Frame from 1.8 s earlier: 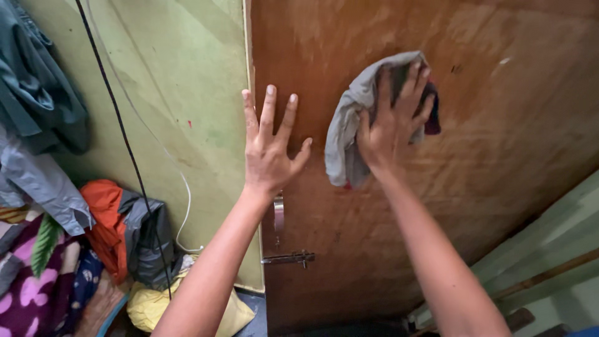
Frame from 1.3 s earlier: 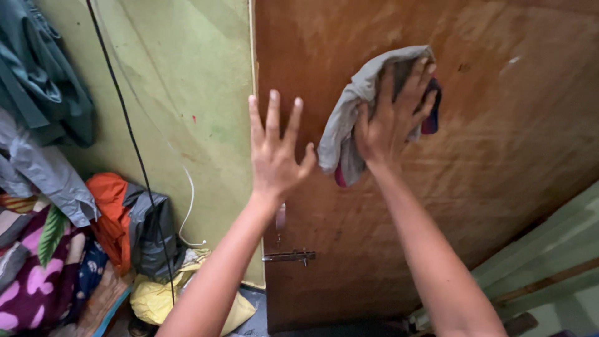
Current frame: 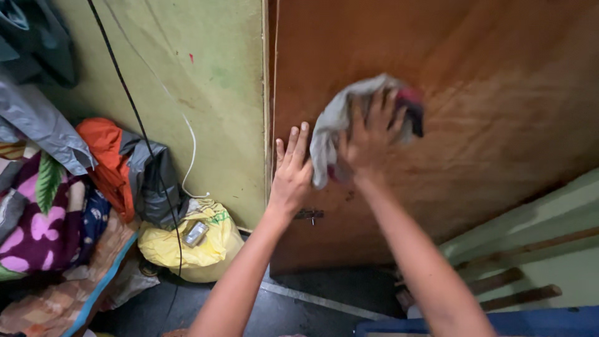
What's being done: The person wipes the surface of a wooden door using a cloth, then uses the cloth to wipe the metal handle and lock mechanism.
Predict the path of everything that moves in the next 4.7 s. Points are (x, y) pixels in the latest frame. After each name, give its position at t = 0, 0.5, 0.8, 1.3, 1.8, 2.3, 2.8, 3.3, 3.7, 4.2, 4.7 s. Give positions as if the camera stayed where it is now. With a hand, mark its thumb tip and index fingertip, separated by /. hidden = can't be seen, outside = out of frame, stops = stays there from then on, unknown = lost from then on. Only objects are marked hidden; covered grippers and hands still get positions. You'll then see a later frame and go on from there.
grey cloth with pink trim: (360, 122) (376, 142) (356, 167) (380, 118) (375, 136) (389, 143) (395, 152) (410, 130) (401, 150) (391, 164) (438, 142)
brown wooden door: (416, 122) (421, 116) (423, 112) (426, 112) (431, 108) (426, 103) (408, 113) (402, 113) (389, 106) (389, 85) (393, 97)
left hand: (309, 164)/(316, 146) (311, 184)/(320, 154) (307, 188)/(324, 163) (303, 175)/(325, 163) (303, 177)/(328, 161) (303, 175)/(330, 159) (304, 175)/(331, 162) (302, 177)/(330, 165) (304, 179)/(333, 167) (302, 178)/(331, 170) (303, 177)/(329, 166)
right hand: (339, 125)/(359, 95) (367, 141)/(399, 111) (337, 171)/(353, 147) (360, 113)/(384, 82) (355, 133)/(379, 106) (384, 135)/(418, 113) (395, 136)/(428, 116) (398, 122)/(432, 102) (396, 139)/(429, 120) (393, 148)/(420, 133) (411, 131)/(436, 117)

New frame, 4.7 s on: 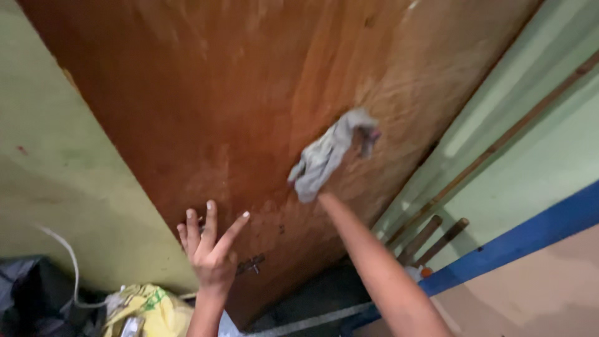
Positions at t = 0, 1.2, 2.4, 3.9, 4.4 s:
grey cloth with pink trim: (332, 152) (312, 152) (252, 210) (280, 183) (274, 192)
brown wooden door: (276, 126) (288, 134) (286, 151) (271, 157) (281, 148)
left hand: (219, 236)/(242, 215) (209, 227)/(226, 205) (213, 226)/(223, 214) (218, 230)/(231, 221) (213, 225)/(223, 221)
right hand: (306, 151)/(322, 130) (289, 165)/(296, 147) (222, 230)/(224, 219) (257, 188)/(280, 156) (252, 206)/(267, 176)

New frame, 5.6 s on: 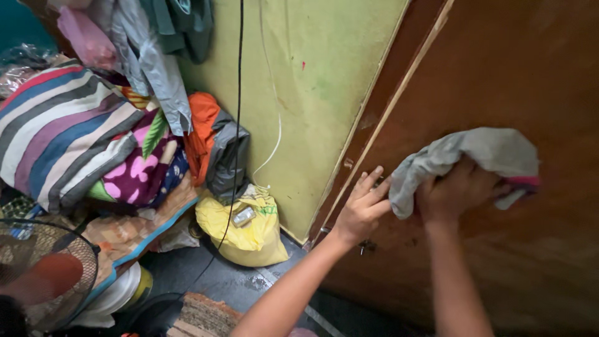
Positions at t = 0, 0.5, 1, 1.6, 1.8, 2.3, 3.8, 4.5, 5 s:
grey cloth with pink trim: (463, 161) (462, 170) (432, 188) (426, 188) (418, 199) (445, 186) (435, 172) (484, 132) (535, 86)
brown wooden door: (477, 173) (507, 181) (519, 180) (519, 175) (527, 178) (521, 173) outside outside outside
left hand: (381, 202)/(388, 204) (384, 204)/(389, 205) (388, 207)/(389, 198) (390, 207)/(391, 197) (392, 213)/(401, 192) (380, 202)/(396, 197) (371, 197)/(382, 191) (453, 104)/(457, 51) (479, 122)/(519, 75)
right hand: (434, 161)/(469, 143) (424, 171)/(458, 153) (407, 191)/(424, 177) (400, 198)/(406, 191) (393, 212)/(399, 201) (417, 186)/(450, 174) (403, 186)/(413, 171) (451, 147)/(472, 126) (472, 113)/(498, 72)

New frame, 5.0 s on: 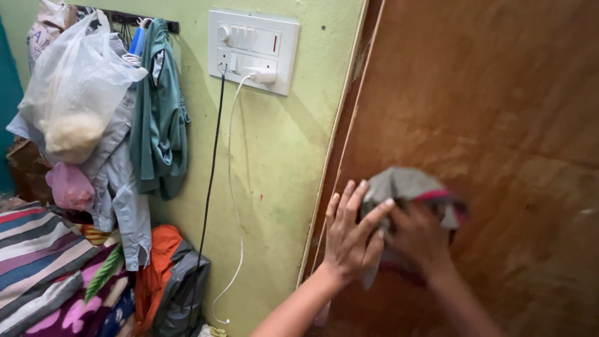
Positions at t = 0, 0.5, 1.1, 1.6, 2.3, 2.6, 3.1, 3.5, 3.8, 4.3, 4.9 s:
grey cloth with pink trim: (410, 206) (444, 200) (496, 204) (520, 217) (546, 214) (529, 275) (544, 278) (564, 254) (538, 281) (529, 277) (537, 276)
brown wooden door: (473, 168) (475, 174) (469, 176) (479, 179) (476, 176) (476, 183) (478, 188) (487, 215) (491, 223) (496, 220) (502, 218)
left hand: (379, 230)/(388, 201) (399, 215)/(422, 202) (450, 236)/(491, 218) (467, 228)/(500, 205) (505, 221)/(536, 194) (490, 273)/(529, 260) (504, 279)/(541, 262) (523, 258)/(560, 243) (503, 279)/(539, 269) (489, 275)/(524, 261) (497, 263)/(534, 254)
right hand: (381, 226)/(387, 199) (412, 216)/(420, 193) (465, 218)/(480, 212) (486, 222)/(509, 214) (512, 226)/(538, 219) (498, 267)/(518, 263) (510, 272)/(535, 266) (527, 255)/(560, 251) (508, 281)/(536, 266) (495, 274)/(522, 261) (500, 274)/(533, 259)

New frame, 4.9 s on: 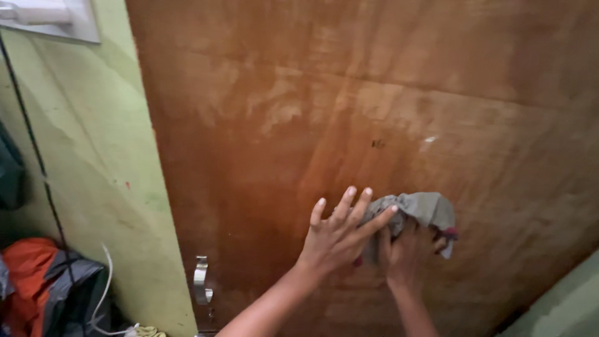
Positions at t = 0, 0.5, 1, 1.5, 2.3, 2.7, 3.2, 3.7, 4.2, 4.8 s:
grey cloth with pink trim: (412, 217) (424, 209) (441, 193) (445, 217) (415, 281) (483, 218) (483, 244) (525, 205) (442, 156) (459, 162)
brown wooden door: (374, 164) (368, 171) (356, 176) (349, 184) (343, 192) (340, 198) (331, 201) (345, 196) (357, 188) (362, 192)
left hand: (366, 216)/(394, 201) (378, 214)/(409, 194) (398, 190)/(431, 174) (404, 208)/(434, 192) (372, 276)/(401, 265) (446, 224)/(473, 212) (447, 261)/(487, 251) (473, 216)/(512, 194) (376, 177)/(409, 150) (439, 220)/(477, 188)
right hand: (380, 222)/(409, 200) (398, 212)/(423, 196) (415, 197)/(442, 181) (415, 221)/(442, 206) (397, 289)/(417, 270) (435, 221)/(460, 214) (428, 252)/(446, 242) (480, 195)/(508, 187) (408, 152)/(435, 138) (425, 188)/(447, 170)

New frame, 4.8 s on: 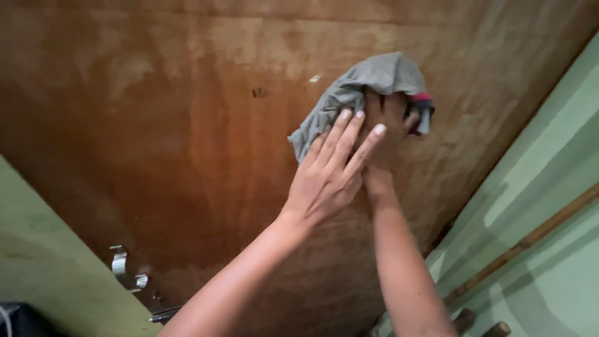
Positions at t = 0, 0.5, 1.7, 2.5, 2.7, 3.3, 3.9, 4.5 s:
grey cloth with pink trim: (370, 98) (419, 123) (448, 174) (437, 195) (434, 199) (420, 205) (381, 214) (353, 218)
brown wooden door: (276, 150) (268, 152) (278, 152) (277, 167) (276, 168) (270, 178) (262, 177) (258, 180)
left hand: (352, 165)/(380, 125) (398, 170)/(435, 145) (415, 201)/(441, 182) (406, 217)/(431, 202) (402, 223)/(426, 207) (384, 229)/(408, 213) (333, 242)/(363, 226) (309, 241)/(339, 228)
right hand: (347, 132)/(365, 108) (406, 142)/(425, 125) (446, 181)/(469, 177) (438, 208)/(458, 205) (432, 210)/(453, 207) (408, 210)/(429, 207) (374, 220)/(397, 219) (350, 225)/(370, 221)

